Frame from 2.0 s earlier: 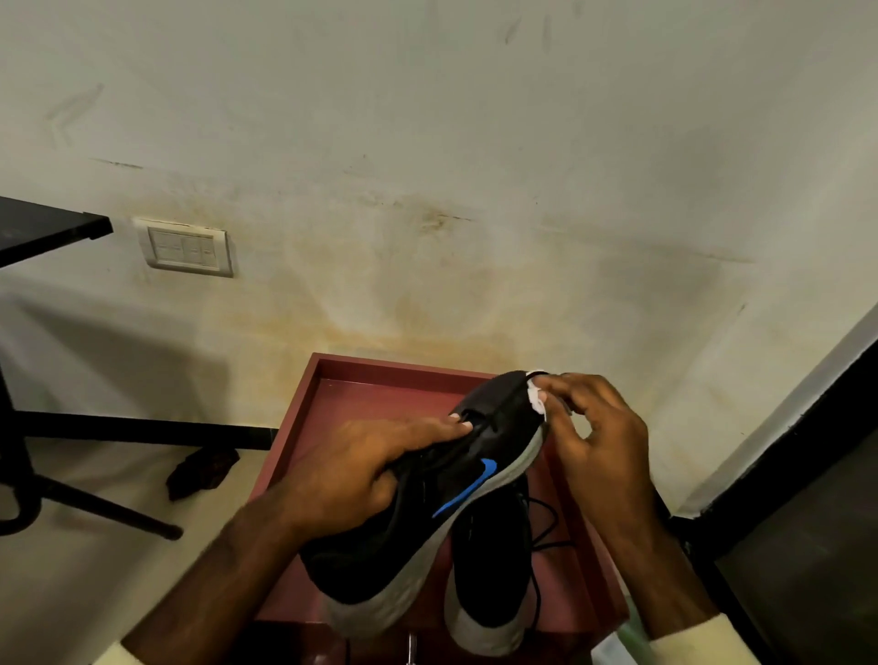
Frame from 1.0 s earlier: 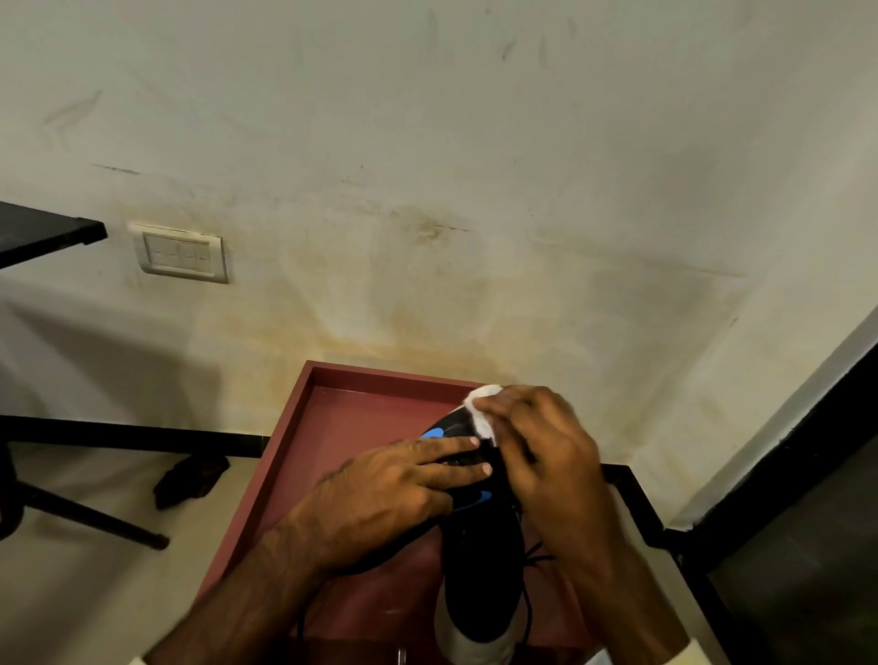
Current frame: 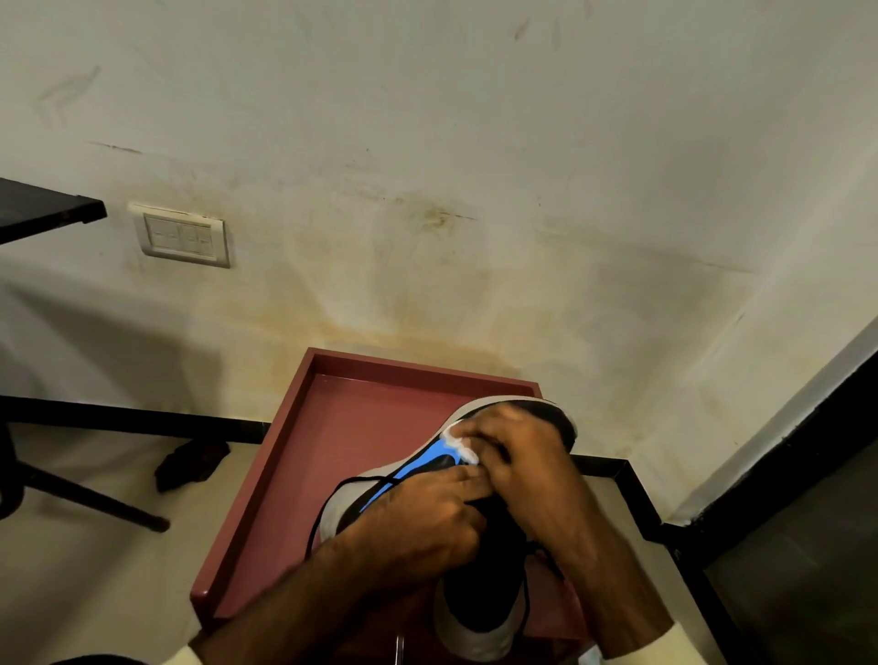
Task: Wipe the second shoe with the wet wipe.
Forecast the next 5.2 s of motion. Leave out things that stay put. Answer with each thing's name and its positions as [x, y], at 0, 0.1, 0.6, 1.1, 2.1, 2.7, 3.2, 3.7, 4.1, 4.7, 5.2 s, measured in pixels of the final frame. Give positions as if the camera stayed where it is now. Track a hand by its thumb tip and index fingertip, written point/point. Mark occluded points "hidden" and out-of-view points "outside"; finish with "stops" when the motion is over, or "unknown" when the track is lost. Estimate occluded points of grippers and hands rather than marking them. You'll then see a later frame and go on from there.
black sneaker with blue swoosh: [432, 466] [432, 468] [431, 470] [434, 466] [444, 464] [445, 460] [446, 456] [393, 498] [388, 534] [380, 544] [363, 488]
white wet wipe: [458, 443] [469, 438] [498, 425] [498, 428] [521, 409] [441, 453] [522, 395] [523, 412] [515, 419] [521, 426] [558, 403]
left hand: [470, 541]/[461, 550] [476, 552]/[466, 560] [470, 543]/[468, 553] [454, 549]/[459, 547] [434, 542]/[443, 530] unknown
right hand: [470, 438]/[447, 422] [478, 436]/[456, 411] [487, 429]/[468, 423] [511, 432]/[491, 421] [532, 418]/[515, 407] [459, 441]/[437, 436] [535, 398]/[520, 386] [534, 416]/[521, 404] [524, 421]/[515, 408] [531, 426]/[520, 413] [567, 402]/[567, 384]

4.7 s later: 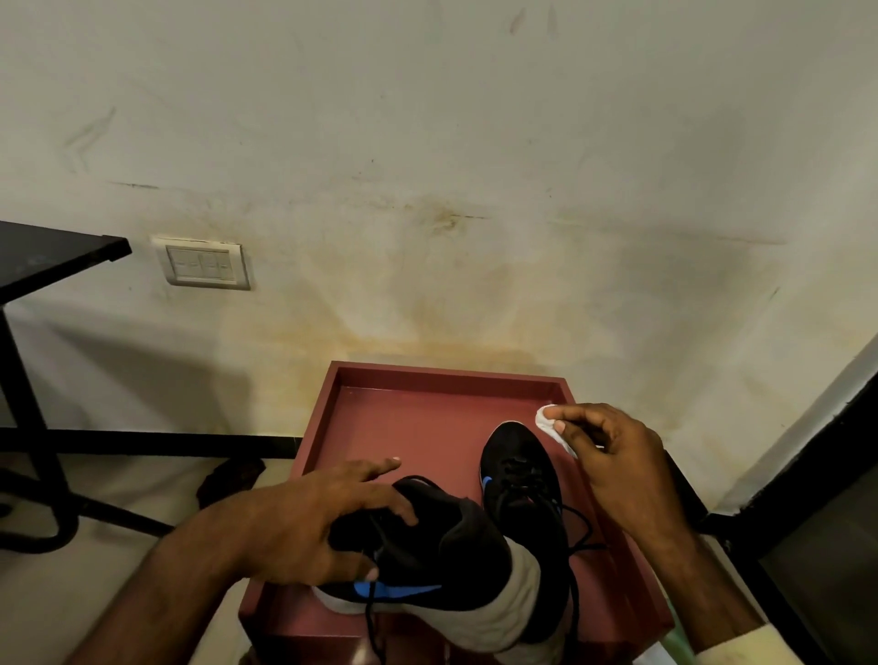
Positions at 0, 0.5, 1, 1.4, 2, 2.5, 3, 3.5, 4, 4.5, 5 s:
black sneaker with blue swoosh: [418, 555] [396, 501] [393, 548] [384, 562] [396, 561] [385, 546] [380, 541] [374, 532] [382, 536] [411, 563] [369, 500]
white wet wipe: [551, 425] [588, 398] [416, 492] [405, 511] [457, 442] [425, 505] [347, 628] [399, 582] [477, 492] [529, 449] [393, 549]
left hand: [375, 567]/[417, 528] [410, 427]/[413, 441] [433, 409]/[413, 471] [422, 401]/[435, 441] [428, 406]/[436, 453] [413, 387]/[421, 449] [411, 385]/[412, 449] [393, 373]/[423, 412] [403, 378]/[433, 416] [434, 396]/[429, 453] [358, 348]/[379, 393]
right hand: [562, 425]/[549, 413] [598, 398]/[596, 380] [443, 504]/[419, 491] [431, 517]/[410, 502] [475, 448]/[460, 427] [448, 509]/[424, 496] [393, 605]/[357, 599] [435, 577]/[403, 566] [489, 494]/[465, 481] [529, 441]/[513, 430] [423, 540]/[399, 537]

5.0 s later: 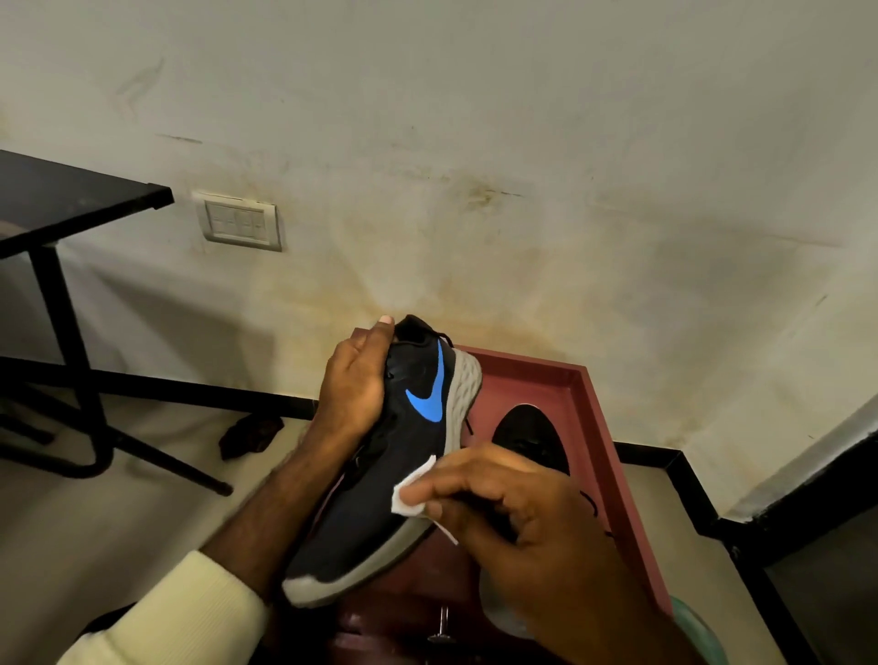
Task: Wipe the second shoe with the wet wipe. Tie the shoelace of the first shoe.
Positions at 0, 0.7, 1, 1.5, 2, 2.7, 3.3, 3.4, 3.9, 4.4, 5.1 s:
black sneaker with blue swoosh: [384, 459] [429, 453] [419, 424] [422, 409] [488, 405] [478, 386] [444, 451] [450, 455] [470, 485] [503, 476] [503, 476]
black sneaker with blue swoosh: [530, 459] [530, 459] [530, 459] [530, 459] [530, 459] [530, 459] [530, 459] [530, 459] [530, 459] [575, 527] [601, 517]
white wet wipe: [413, 494] [466, 458] [472, 475] [453, 467] [526, 401] [460, 446] [624, 556] [625, 586] stops
left hand: [385, 311]/[402, 359] [416, 312]/[387, 369] [429, 321]/[382, 374] [386, 324]/[359, 389] [441, 385]/[445, 400] [422, 377]/[439, 391] [408, 415]/[417, 409] [423, 422]/[430, 415] [464, 452]/[434, 401] [527, 499]/[537, 487] [550, 374]/[556, 365]
right hand: [436, 498]/[413, 492] [474, 471]/[452, 462] [494, 491]/[466, 477] [483, 471]/[462, 452] [529, 432]/[513, 404] [463, 472]/[445, 465] [622, 533]/[608, 531] [618, 543]/[607, 536] [581, 509]/[602, 521] [607, 433]/[602, 461] [575, 407]/[568, 408]

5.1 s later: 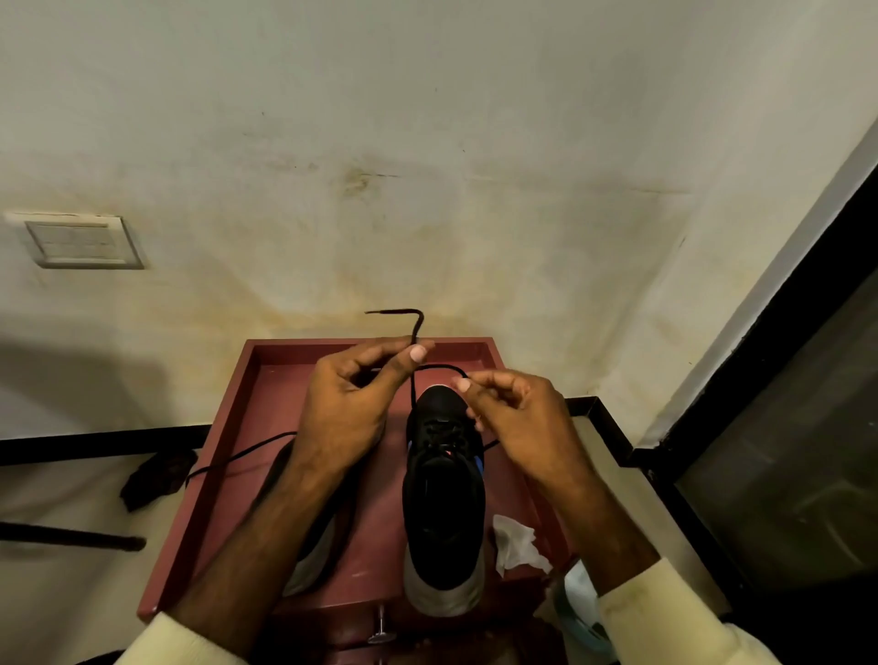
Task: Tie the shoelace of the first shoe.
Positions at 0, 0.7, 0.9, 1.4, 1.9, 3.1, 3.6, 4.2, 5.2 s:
left hand: [422, 355]/[429, 345] [440, 346]/[444, 333] [456, 361]/[464, 346] [458, 365]/[458, 361] [437, 365]/[438, 361] [472, 448]/[459, 447] [438, 382]/[423, 424] [426, 383]/[422, 405] [419, 430]/[414, 444]
right hand: [461, 383]/[457, 385] [484, 363]/[489, 353] [482, 365]/[481, 356] [449, 385]/[459, 357] [464, 365]/[460, 359] [518, 342]/[531, 301] [429, 425]/[430, 437] [499, 425]/[486, 408] [480, 436]/[478, 452]

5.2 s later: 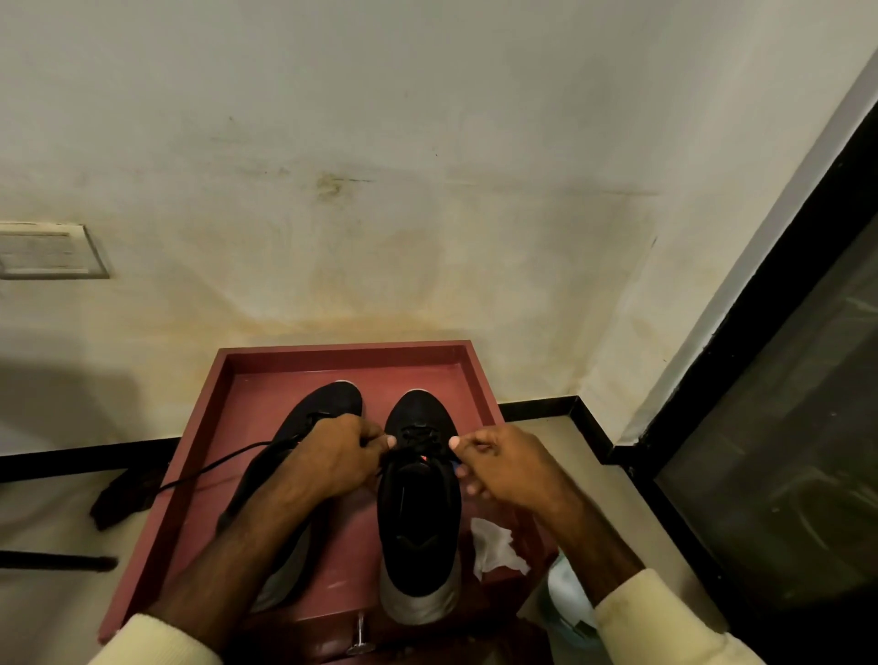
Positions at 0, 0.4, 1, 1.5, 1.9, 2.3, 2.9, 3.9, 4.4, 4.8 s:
left hand: [393, 435]/[388, 450] [375, 447]/[385, 453] [374, 441]/[358, 442] [401, 421]/[398, 403] [389, 412]/[400, 392] [381, 412]/[386, 391] [404, 417]/[404, 411] [410, 423]/[403, 413] [412, 428]/[407, 428] [375, 441]/[370, 434]
right hand: [453, 439]/[453, 456] [448, 437]/[448, 437] [470, 437]/[469, 434] [452, 408]/[453, 400] [446, 404]/[453, 390] [446, 403]/[448, 393] [414, 421]/[419, 409] [413, 433]/[411, 443] [415, 428]/[414, 418] [470, 436]/[475, 444]

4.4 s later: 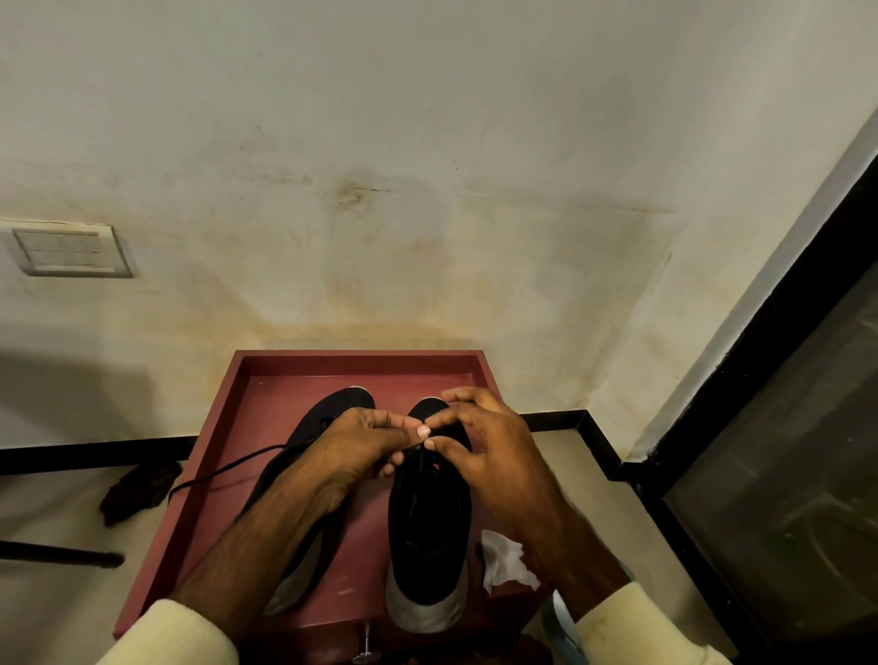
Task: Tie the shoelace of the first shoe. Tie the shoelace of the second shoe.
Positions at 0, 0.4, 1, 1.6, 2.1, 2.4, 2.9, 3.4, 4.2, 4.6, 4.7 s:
black sneaker with blue swoosh: [305, 505] [305, 505] [305, 505] [278, 499] [264, 494] [251, 492] [245, 495] [247, 496] [246, 532] [254, 521] [261, 521]
black sneaker with blue swoosh: [428, 514] [435, 514] [433, 510] [393, 498] [350, 482] stops
left hand: [428, 437]/[422, 436] [389, 448]/[384, 441] [324, 403]/[330, 402] [259, 440]/[260, 444] [277, 393]/[267, 386] [284, 391]/[273, 377] [299, 410]/[300, 380] [302, 409]/[291, 398] [288, 430]/[290, 446] [270, 416]/[254, 430] [253, 428]/[234, 441]
right hand: [431, 437]/[431, 427] [484, 447]/[489, 456] [445, 471]/[468, 444] [434, 438]/[441, 394] [344, 440]/[338, 442] [338, 410]/[339, 396] [303, 412]/[306, 409] [311, 417]/[322, 398] [298, 449]/[296, 448] [362, 385]/[353, 423] [378, 387]/[373, 424]

